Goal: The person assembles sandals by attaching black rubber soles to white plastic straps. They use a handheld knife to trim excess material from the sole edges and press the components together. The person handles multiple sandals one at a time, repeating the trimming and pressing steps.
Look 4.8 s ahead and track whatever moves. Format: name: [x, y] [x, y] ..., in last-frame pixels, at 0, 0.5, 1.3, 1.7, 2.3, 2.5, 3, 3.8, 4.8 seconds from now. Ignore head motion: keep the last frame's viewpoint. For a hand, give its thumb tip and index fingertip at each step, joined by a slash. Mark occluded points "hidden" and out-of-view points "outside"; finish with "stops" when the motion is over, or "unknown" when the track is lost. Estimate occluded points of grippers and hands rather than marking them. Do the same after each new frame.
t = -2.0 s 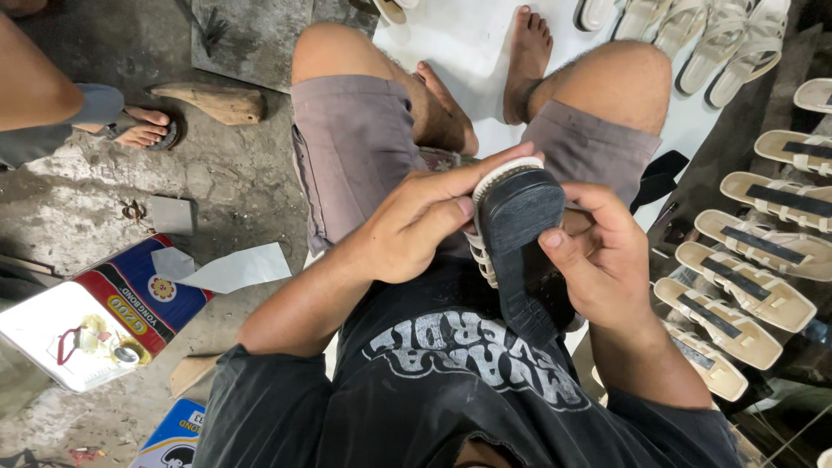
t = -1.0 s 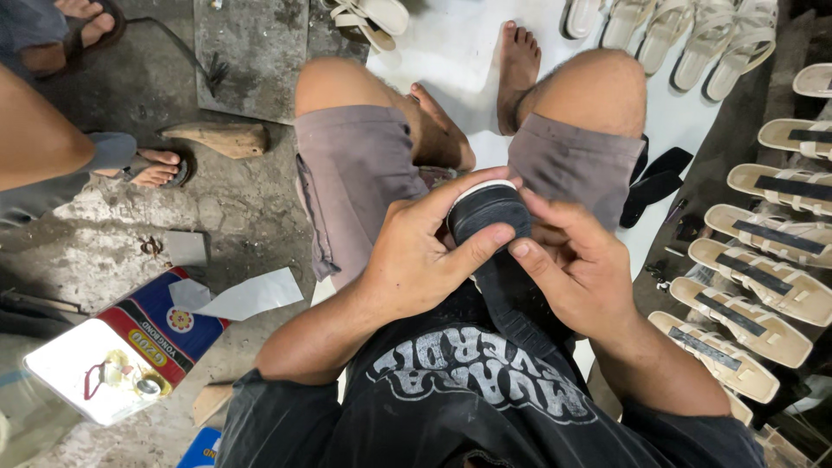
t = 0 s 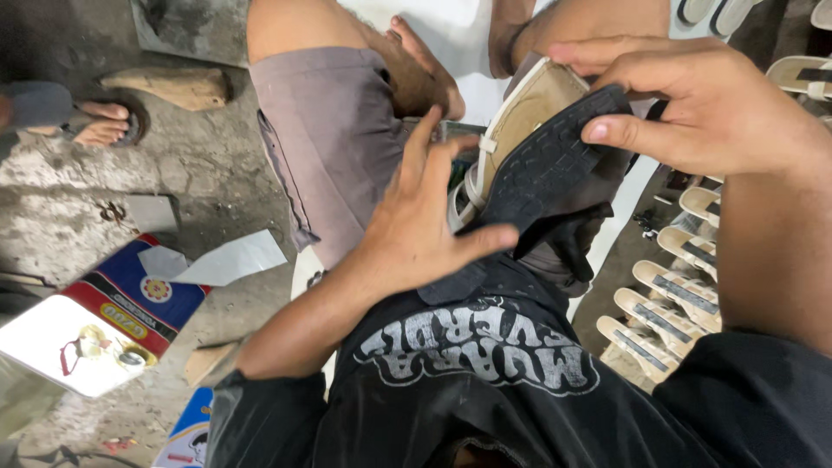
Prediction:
white strappy sandal with black sole: [526, 169] [534, 168] [525, 165] [512, 175] [508, 180] [511, 183] [405, 159] [469, 131] [488, 124]
left hand: [510, 238]/[462, 138] [515, 205]/[488, 179] [502, 160]/[488, 148] [505, 140]/[505, 79] [500, 124]/[509, 86] [493, 119]/[494, 99] [426, 108]/[426, 86] [459, 135]/[454, 81] [496, 131]/[487, 105]
right hand: [594, 137]/[594, 105] [583, 119]/[602, 96] [568, 131]/[596, 94] [569, 133]/[575, 124] [549, 136]/[558, 128] [544, 131]/[545, 108] [577, 133]/[619, 69] [491, 132]/[501, 92] [531, 138]/[533, 97]

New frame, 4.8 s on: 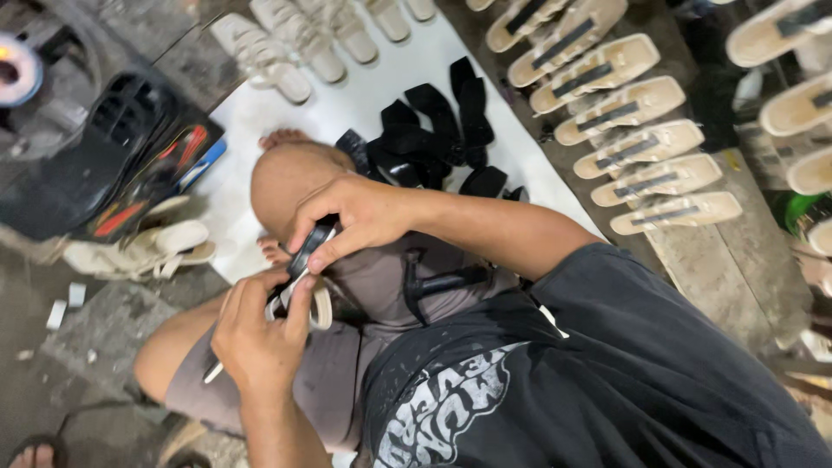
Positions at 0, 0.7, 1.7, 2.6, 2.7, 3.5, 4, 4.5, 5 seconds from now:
white strappy sandal with black sole: [289, 289] [295, 290] [296, 257] [285, 285] [277, 287] [276, 225] [295, 252] [304, 262] [324, 285]
left hand: [304, 279]/[280, 279] [296, 288]/[271, 261] [260, 304]/[209, 291] [300, 310]/[241, 298] [299, 313]/[244, 306] [320, 293]/[302, 277] [309, 304]/[272, 265] [329, 292]/[313, 275] [317, 292]/[311, 281]
right hand: [316, 267]/[294, 249] [319, 271]/[284, 254] [265, 384]/[224, 373] [301, 300]/[273, 289] [298, 303]/[273, 295] [313, 263]/[298, 244] [345, 276]/[336, 250] [349, 266]/[344, 266] [361, 289]/[360, 284]

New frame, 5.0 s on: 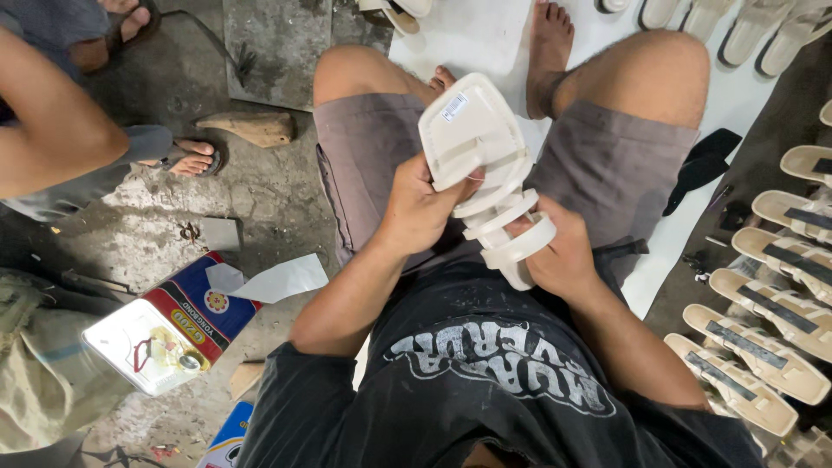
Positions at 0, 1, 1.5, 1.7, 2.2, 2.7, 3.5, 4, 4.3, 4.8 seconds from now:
white strappy sandal with black sole: [486, 179] [464, 181] [403, 166] [402, 157] [467, 208] [434, 189] [504, 214] [507, 204] [507, 210] [495, 210]
black-handled hammer-like tool: hidden [595, 284] [595, 284] [595, 284] [619, 262] [654, 280] [585, 291] [592, 274] [590, 278] [575, 264]
left hand: [479, 179]/[480, 163] [482, 162]/[444, 89] [400, 128]/[392, 63] [408, 135]/[401, 38] [460, 222]/[471, 127] [440, 231]/[457, 130] [501, 287]/[520, 168] [495, 268]/[522, 205] [508, 273]/[525, 197] [504, 251]/[512, 182]
right hand: [509, 219]/[507, 212] [478, 263]/[490, 222] unknown

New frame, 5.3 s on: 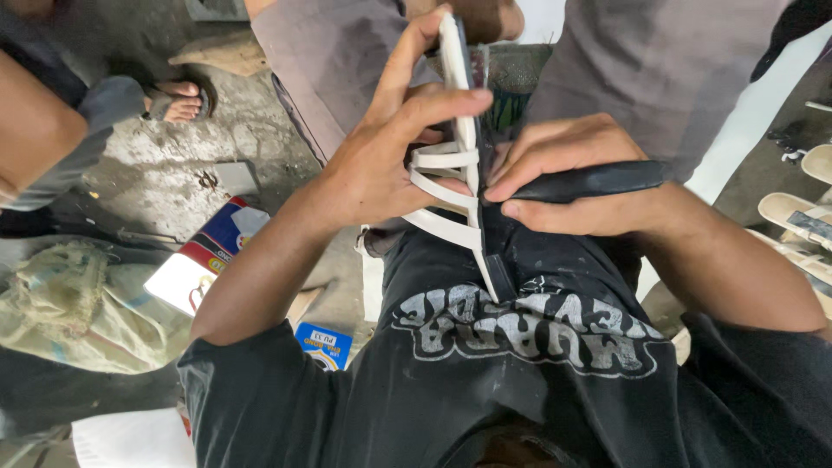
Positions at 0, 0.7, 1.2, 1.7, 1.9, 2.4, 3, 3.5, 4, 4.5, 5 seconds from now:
white strappy sandal with black sole: [462, 162] [463, 156] [474, 131] [493, 167] [497, 175] [492, 151] [470, 170] [483, 163] [504, 153] [507, 116] [512, 123]
black-handled hammer-like tool: [576, 183] [597, 162] [622, 140] [664, 148] [681, 142] [701, 168] [614, 234] [623, 217] [612, 220] [640, 228] [647, 196]
left hand: [472, 200]/[471, 90] [477, 172]/[434, 4] [483, 162]/[450, 4] [506, 148]/[508, 89] [516, 154]/[516, 128] [512, 196]/[520, 63] [502, 244]/[538, 182] [521, 241]/[550, 198] [549, 185]/[504, 107] [511, 209]/[496, 39] [531, 210]/[507, 62]
right hand: [512, 211]/[501, 194] [510, 180]/[504, 162] [526, 167]/[521, 145] [562, 173]/[559, 144] [585, 175]/[582, 145] [591, 196]/[588, 169] [550, 247]/[545, 235] [557, 242]/[549, 224] [549, 216]/[564, 174] [568, 239]/[571, 208] [571, 215]/[566, 197]

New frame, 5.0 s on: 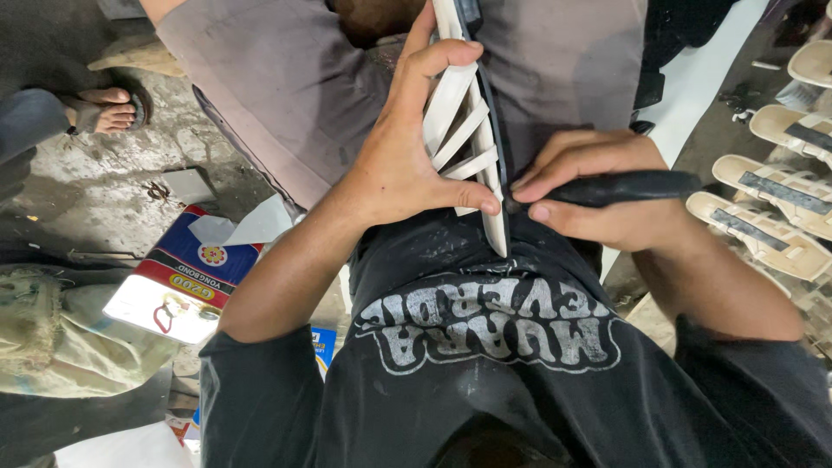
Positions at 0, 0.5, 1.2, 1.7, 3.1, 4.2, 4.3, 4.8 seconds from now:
white strappy sandal with black sole: [471, 124] [477, 137] [480, 140] [489, 138] [481, 165] [483, 186] [479, 186] [537, 78]
black-handled hammer-like tool: [605, 190] [611, 219] [608, 216] [618, 202] [615, 197] [632, 163] [630, 155] [535, 195]
left hand: [495, 209]/[461, 61] [493, 226]/[483, 103] [497, 222]/[497, 116] [490, 213]/[498, 145] [491, 195]/[488, 65] [487, 195]/[490, 108] [481, 188]/[483, 102] [523, 124]/outside
right hand: [535, 213]/[529, 195] [537, 237]/[535, 217] [531, 237]/[527, 218] [536, 236]/[530, 218] [541, 226]/[536, 210] [544, 209]/[534, 187] [547, 205]/[535, 186] [585, 202]/[588, 114]

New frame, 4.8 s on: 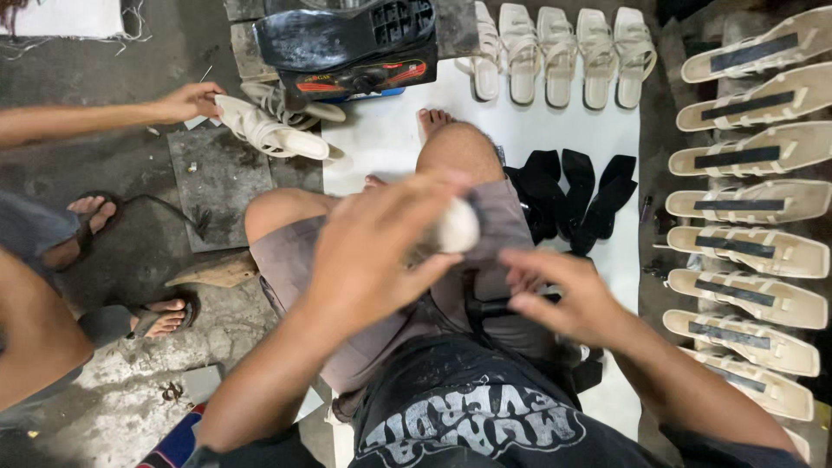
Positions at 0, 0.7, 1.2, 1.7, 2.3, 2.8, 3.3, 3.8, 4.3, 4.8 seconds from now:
white strappy sandal with black sole: [445, 234] [457, 242] [466, 245] [474, 194] [501, 145] [447, 130] [477, 129] [510, 127] [525, 115] [513, 109]
left hand: [449, 258]/[463, 193] [415, 250]/[411, 209] [444, 239]/[449, 224] [451, 230]/[448, 194] [455, 186]/[438, 145] [481, 149]/[480, 142] [484, 146]/[483, 141] [480, 151]/[476, 145] [478, 151]/[475, 148] [480, 145]/[478, 141]
right hand: [515, 307]/[498, 251] [511, 261]/[517, 234] [497, 266]/[494, 258] [503, 236]/[500, 227] [515, 190]/[513, 182] [454, 132]/[461, 131] unknown

